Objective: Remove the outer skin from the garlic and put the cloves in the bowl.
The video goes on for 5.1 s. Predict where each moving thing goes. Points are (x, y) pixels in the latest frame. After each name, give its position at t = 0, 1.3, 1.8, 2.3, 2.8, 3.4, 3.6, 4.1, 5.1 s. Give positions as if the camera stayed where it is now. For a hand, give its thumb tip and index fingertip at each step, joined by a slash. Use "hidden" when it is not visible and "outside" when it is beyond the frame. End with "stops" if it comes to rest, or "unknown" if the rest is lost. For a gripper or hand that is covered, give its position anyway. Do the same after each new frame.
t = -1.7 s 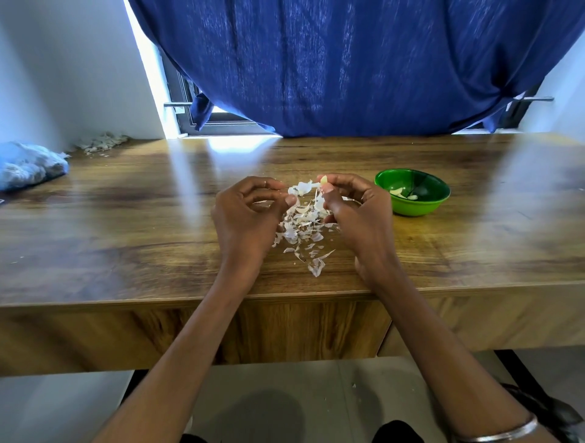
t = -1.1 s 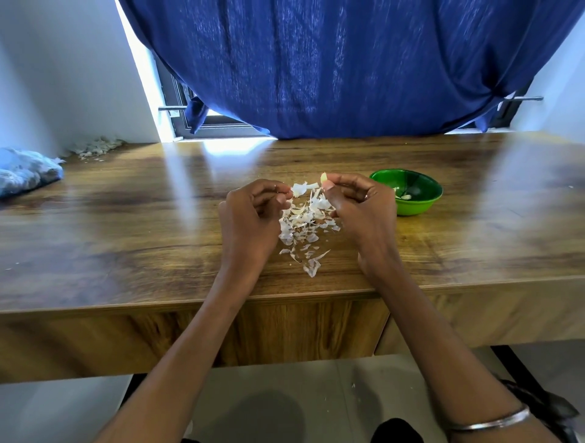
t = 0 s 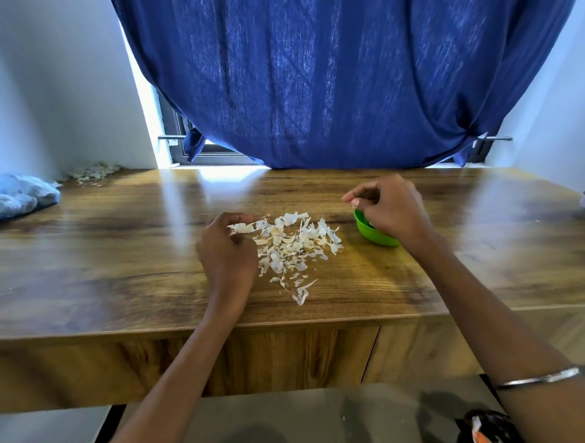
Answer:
small garlic clove: hidden (294, 218) (293, 229) (288, 230) hidden hidden hidden (285, 218) (286, 221)
left hand: (236, 243)/(255, 217) (279, 220)/(289, 205) (283, 229)/(288, 222) (285, 226)/(281, 222) (291, 223)/(284, 224) (285, 223)/(289, 226) (289, 211)/(286, 217) (277, 216)/(277, 214) (276, 222)/(280, 217)
right hand: (353, 201)/(344, 198) (294, 220)/(291, 217) (294, 228)/(290, 228) (289, 232)/(284, 224) (288, 229)/(286, 231) (297, 229)/(286, 228) (293, 221)/(288, 224) (292, 220)/(288, 212) (293, 221)/(294, 212)

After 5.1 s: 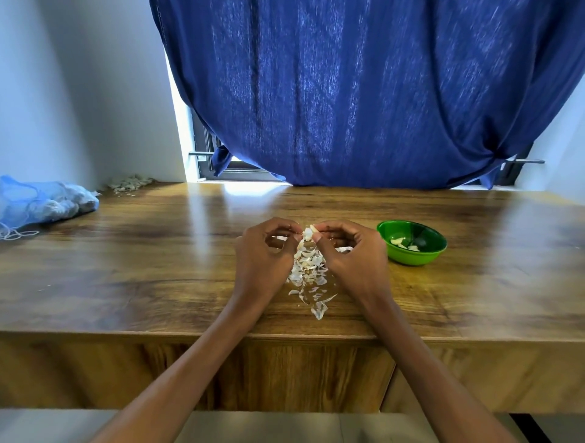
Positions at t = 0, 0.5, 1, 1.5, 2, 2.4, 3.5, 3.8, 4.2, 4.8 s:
small garlic clove: (308, 234) (319, 226) (317, 231) (309, 233) (306, 239) (305, 242) (317, 231) (313, 234) stops
left hand: (298, 235)/(302, 230) (299, 240)/(309, 231) (306, 237)/(306, 229) (306, 234)/(305, 231) (306, 241)/(304, 240) (308, 245)/(303, 244) (289, 236)/(302, 227) (311, 246)/(310, 229) (302, 236)/(306, 227) (300, 232)/(303, 225)
right hand: (315, 234)/(316, 226) (319, 229)/(321, 221) (316, 233)/(318, 220) (310, 240)/(313, 229) (309, 246)/(309, 236) (309, 248)/(308, 237) (321, 233)/(318, 224) (322, 231)/(319, 231) (316, 238)/(312, 239) (310, 237)/(313, 228)

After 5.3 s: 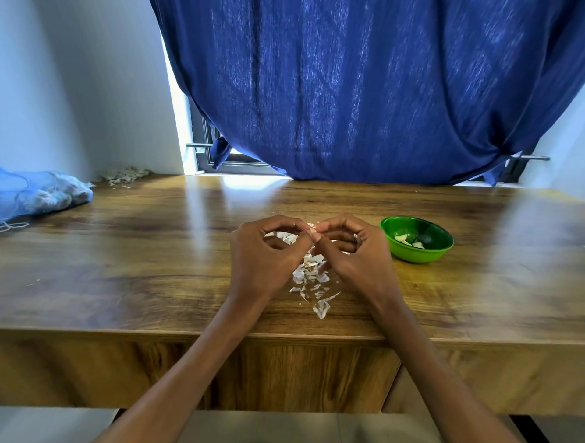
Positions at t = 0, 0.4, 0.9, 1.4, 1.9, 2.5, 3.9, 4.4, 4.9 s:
small garlic clove: (312, 229) (309, 235) (305, 239) (308, 237) (310, 235) (312, 239) (308, 245) (310, 243) (312, 236)
left hand: (307, 232)/(311, 227) (307, 233)/(306, 231) (306, 238)/(307, 225) (308, 239)/(312, 229) (299, 230)/(305, 219) (299, 237)/(305, 229) (295, 237)/(306, 236) (293, 238)/(308, 236) (287, 234)/(308, 225)
right hand: (312, 236)/(316, 230) (311, 243)/(312, 235) (309, 245)/(309, 235) (308, 245)/(308, 237) (318, 237)/(313, 229) (311, 241)/(308, 233) (320, 243)/(314, 246) (320, 243)/(315, 246) (317, 237)/(315, 238)

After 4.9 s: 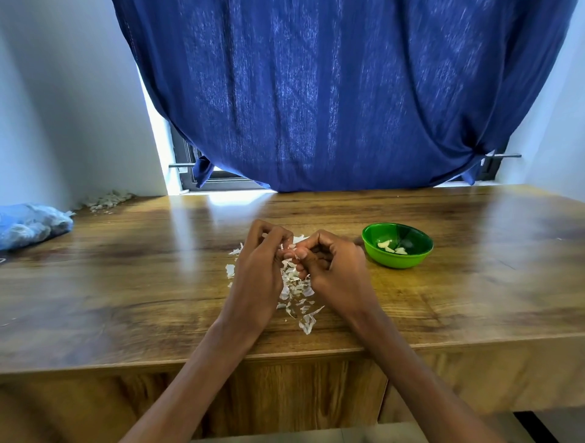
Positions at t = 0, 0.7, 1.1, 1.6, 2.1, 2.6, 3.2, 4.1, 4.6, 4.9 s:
left hand: (269, 251)/(288, 240) (266, 253)/(285, 246) (267, 252)/(284, 240) (287, 246)/(280, 239) (278, 243)/(290, 239) (287, 253)/(292, 240) (288, 249)/(292, 242) (285, 250)/(285, 253) stops
right hand: (299, 251)/(296, 253) (293, 249)/(290, 250) (297, 248)/(293, 250) (296, 248)/(290, 241) (306, 248)/(297, 242) (305, 251)/(297, 241) (291, 257)/(294, 243) (292, 257)/(294, 250) (294, 258)/(291, 253) (298, 258)/(294, 257)

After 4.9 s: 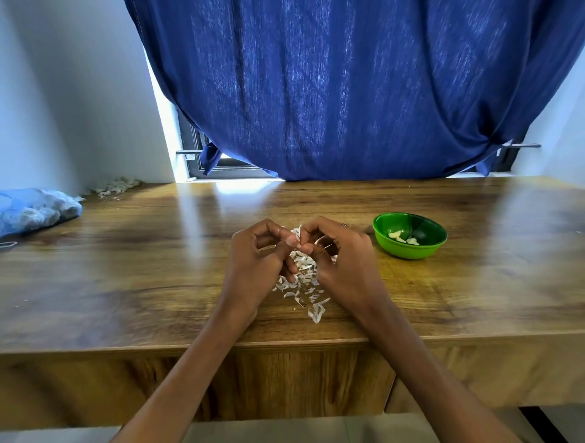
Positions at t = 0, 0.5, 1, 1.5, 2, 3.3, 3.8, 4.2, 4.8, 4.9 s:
small garlic clove: (298, 243) (297, 237) (297, 242) (298, 243) (296, 241) (300, 237) (298, 239) (298, 238) (294, 232) (293, 233)
left hand: (294, 239)/(292, 244) (291, 232)/(292, 235) (294, 237)/(294, 243) (292, 237)/(290, 239) (290, 236)/(289, 236) (295, 240)/(295, 229) (299, 238)/(296, 231) (301, 235)/(299, 228) (288, 233)/(286, 224) (288, 234)/(286, 224)
right hand: (307, 246)/(304, 245) (300, 242)/(299, 229) (297, 244)/(303, 240) (300, 244)/(303, 242) (303, 246)/(303, 245) (310, 236)/(303, 230) (302, 240)/(305, 236) (303, 240)/(305, 236) (308, 242)/(301, 237) (309, 239)/(300, 235)

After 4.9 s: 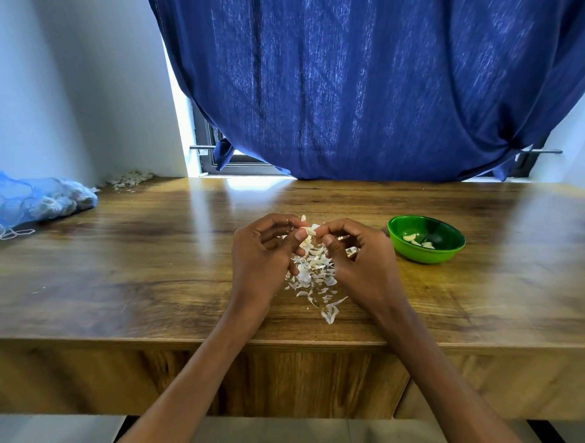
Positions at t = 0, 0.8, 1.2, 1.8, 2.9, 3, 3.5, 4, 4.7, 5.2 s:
small garlic clove: (309, 232) (315, 233) (317, 235) (310, 237) (316, 238) (317, 238) (318, 242) (317, 239) (329, 240) (330, 241)
left hand: (303, 233)/(302, 223) (311, 236)/(310, 229) (316, 242)/(310, 240) (308, 238)/(306, 231) (321, 239)/(313, 229) (323, 239)/(315, 227) (317, 236)/(315, 232) (305, 228)/(310, 226) (310, 237)/(311, 235) (297, 229)/(310, 233)
right hand: (325, 239)/(315, 234) (321, 234)/(323, 231) (323, 234)/(325, 233) (311, 241)/(317, 235) (318, 243)/(316, 238) (318, 242)/(316, 238) (318, 245)/(311, 240) (322, 241)/(318, 238) (333, 239)/(323, 231) (335, 239)/(321, 231)

